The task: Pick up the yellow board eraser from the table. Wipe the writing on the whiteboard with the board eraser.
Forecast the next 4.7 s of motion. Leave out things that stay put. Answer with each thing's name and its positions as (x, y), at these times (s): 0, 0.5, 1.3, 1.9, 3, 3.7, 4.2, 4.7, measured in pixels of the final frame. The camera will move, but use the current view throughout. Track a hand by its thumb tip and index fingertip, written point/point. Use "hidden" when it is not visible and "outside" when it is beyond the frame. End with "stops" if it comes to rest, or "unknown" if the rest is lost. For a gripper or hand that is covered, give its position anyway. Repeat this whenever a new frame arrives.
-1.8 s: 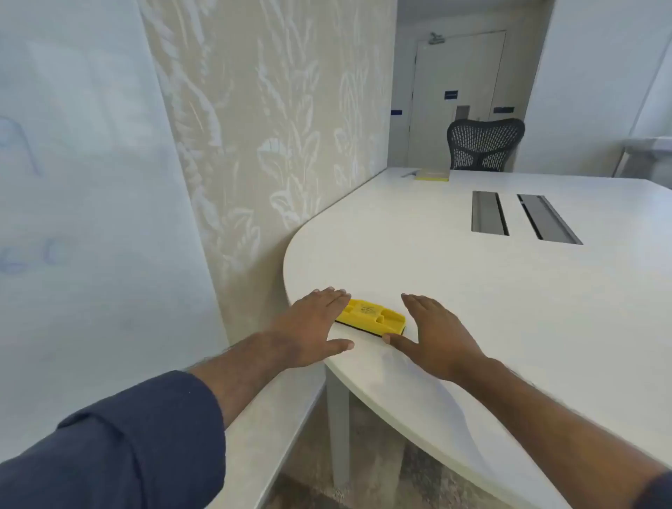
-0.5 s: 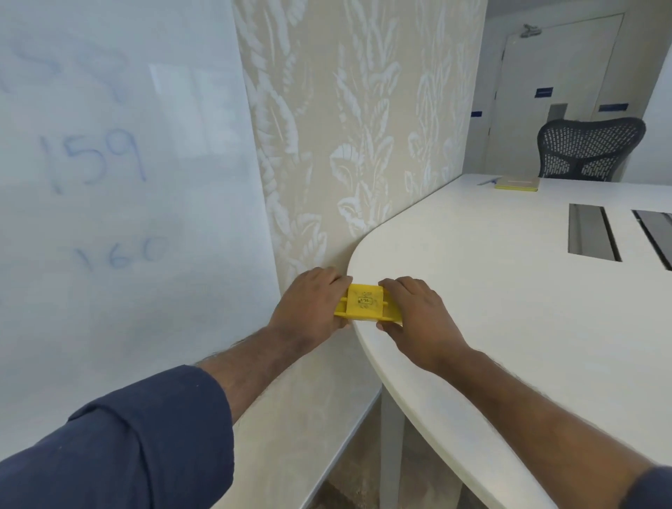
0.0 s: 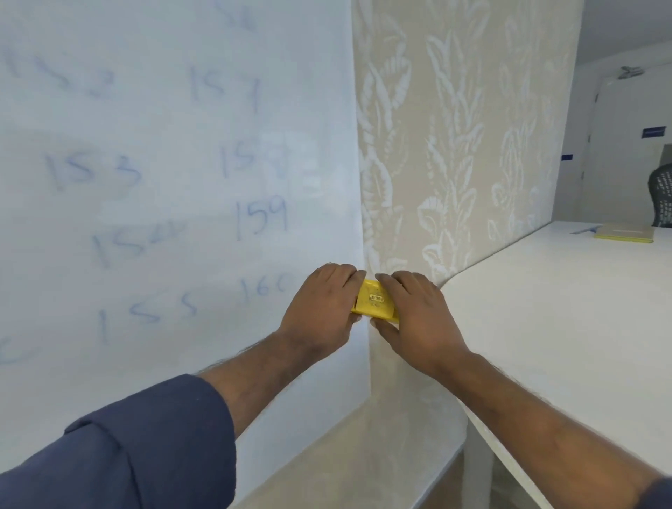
yellow board eraser: (375, 299) (258, 266) outside outside outside outside outside hidden
left hand: (353, 318)/(355, 279) (227, 282)/(227, 234) outside outside unknown
right hand: (376, 320)/(381, 279) (257, 288)/(254, 242) outside outside outside outside outside unknown

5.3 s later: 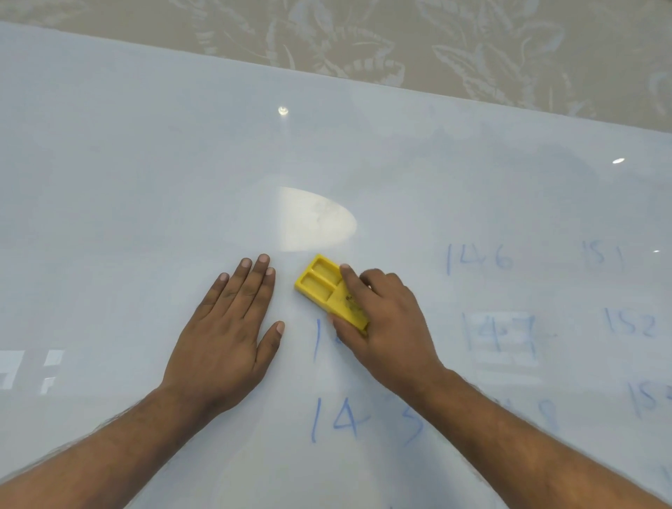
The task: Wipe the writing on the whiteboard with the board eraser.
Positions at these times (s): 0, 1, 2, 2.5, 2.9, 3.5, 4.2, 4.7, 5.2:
yellow board eraser: (341, 297) (362, 321) (399, 390) (409, 402) (420, 374) (424, 394) (364, 398) (379, 415) outside
left hand: (275, 320)/(263, 269) (262, 343)/(256, 295) (254, 393)/(247, 336) (255, 409)/(246, 350) (257, 419)/(247, 360) (259, 445)/(252, 381) (256, 470)/(248, 405) (250, 482)/(244, 416) (246, 498)/(239, 431)
right hand: (340, 317)/(350, 269) (354, 342)/(365, 293) (399, 407)/(397, 354) (406, 426)/(403, 370) (415, 396)/(418, 343) (418, 417)/(418, 362) (359, 427)/(357, 371) (377, 436)/(378, 379) outside/(376, 503)

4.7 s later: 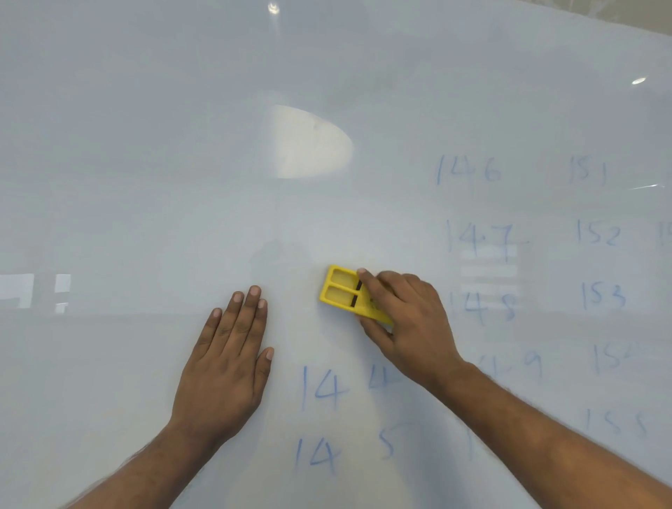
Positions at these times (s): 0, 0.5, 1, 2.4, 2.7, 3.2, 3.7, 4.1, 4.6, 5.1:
yellow board eraser: (368, 297) (375, 393) (343, 412) (413, 474) (386, 421) (373, 443) (350, 496) (354, 493) (399, 444) (476, 335)
left hand: (263, 345)/(254, 299) (260, 356)/(251, 309) (258, 377)/(250, 329) (261, 389)/(251, 342) (262, 390)/(252, 342) (260, 395)/(252, 348) (260, 396)/(253, 349) (260, 399)/(253, 352) (259, 402)/(253, 353) (332, 306)/(320, 256)
right hand: (365, 312)/(367, 269) (378, 397)/(362, 359) (348, 427)/(332, 388) (419, 488)/(398, 452) (384, 443)/(375, 403) (378, 456)/(364, 417) (359, 499)/(334, 471) outside/(344, 482) (397, 460)/(387, 418) (474, 347)/(472, 300)

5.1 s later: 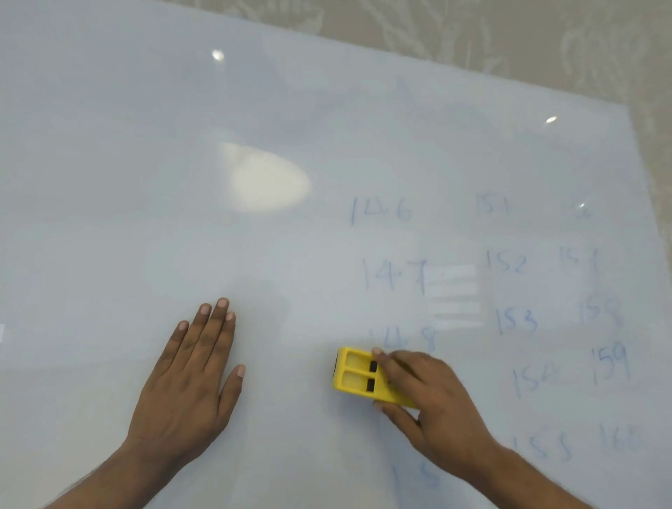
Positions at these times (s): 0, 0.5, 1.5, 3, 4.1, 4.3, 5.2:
yellow board eraser: (384, 378) (440, 236) (410, 226) (417, 238) (428, 310) (438, 272) (431, 337)
left hand: (240, 359)/(229, 307) (317, 254)/(301, 209) (328, 246)/(313, 205) (334, 273)/(318, 235) (332, 293)/(319, 254) (333, 301)/(320, 260) (332, 323)/(318, 282)
right hand: (383, 391)/(380, 342) (435, 254)/(434, 214) (407, 240)/(400, 205) (413, 249)/(410, 214) (426, 320)/(419, 285) (439, 284)/(436, 250) (434, 351)/(425, 316)

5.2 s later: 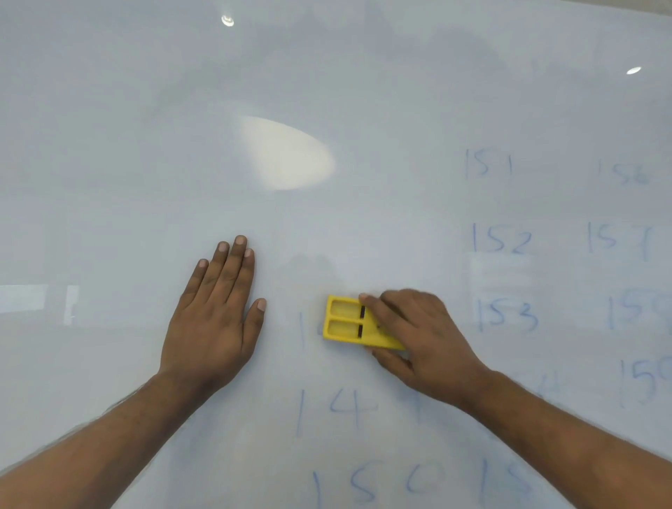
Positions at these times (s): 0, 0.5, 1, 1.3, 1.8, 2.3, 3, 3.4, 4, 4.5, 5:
yellow board eraser: (375, 324) (363, 309) (363, 301) (331, 372) (317, 370) (341, 377) (379, 374) (413, 448) outside outside (412, 442)
left hand: (255, 299)/(243, 251) (253, 315)/(239, 267) (250, 330)/(236, 281) (249, 342)/(236, 293) (250, 355)/(235, 305) (250, 367)/(237, 316) (255, 411)/(238, 358) (255, 425)/(241, 372) (253, 445)/(242, 388) (249, 451)/(236, 396) (248, 460)/(235, 404)
right hand: (376, 343)/(371, 299) (359, 327)/(360, 283) (354, 317)/(355, 273) (329, 384)/(319, 340) (318, 393)/(310, 346) (338, 391)/(333, 346) (376, 395)/(373, 352) (411, 450)/(400, 407) outside/(355, 496) outside/(336, 502) (411, 460)/(406, 415)

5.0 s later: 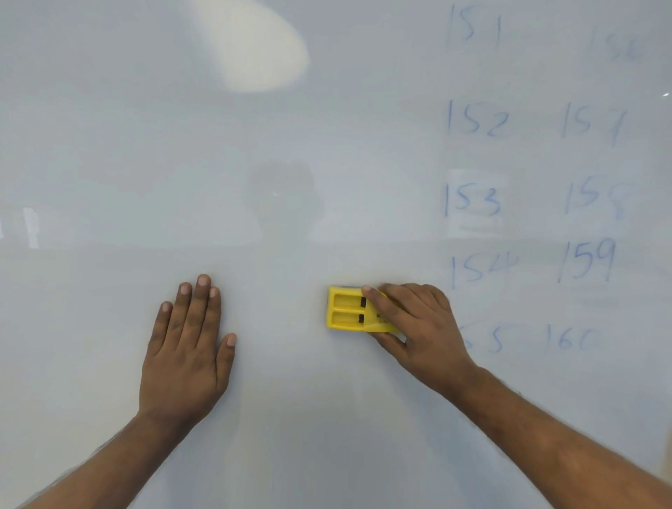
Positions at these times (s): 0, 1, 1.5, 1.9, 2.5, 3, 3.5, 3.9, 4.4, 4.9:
yellow board eraser: (374, 311) (499, 272) (608, 96) (545, 73) (498, 30) (494, 15) (528, 51) (485, 135) (494, 114) (536, 120)
left hand: (225, 332)/(207, 286) (280, 256)/(259, 198) (398, 121)/(382, 49) (415, 104)/(395, 37) (390, 82)/(368, 24) (390, 82)/(369, 25) (391, 83)/(373, 31) (397, 104)/(381, 52) (394, 105)/(378, 57) (393, 106)/(377, 59)
right hand: (372, 325)/(370, 289) (495, 285)/(505, 234) (601, 107)/(638, 52) (533, 72)/(547, 30) (480, 38)/outside (474, 18)/outside (514, 58)/(535, 5) (477, 151)/(475, 113) (475, 135)/(488, 95) (519, 127)/(538, 90)

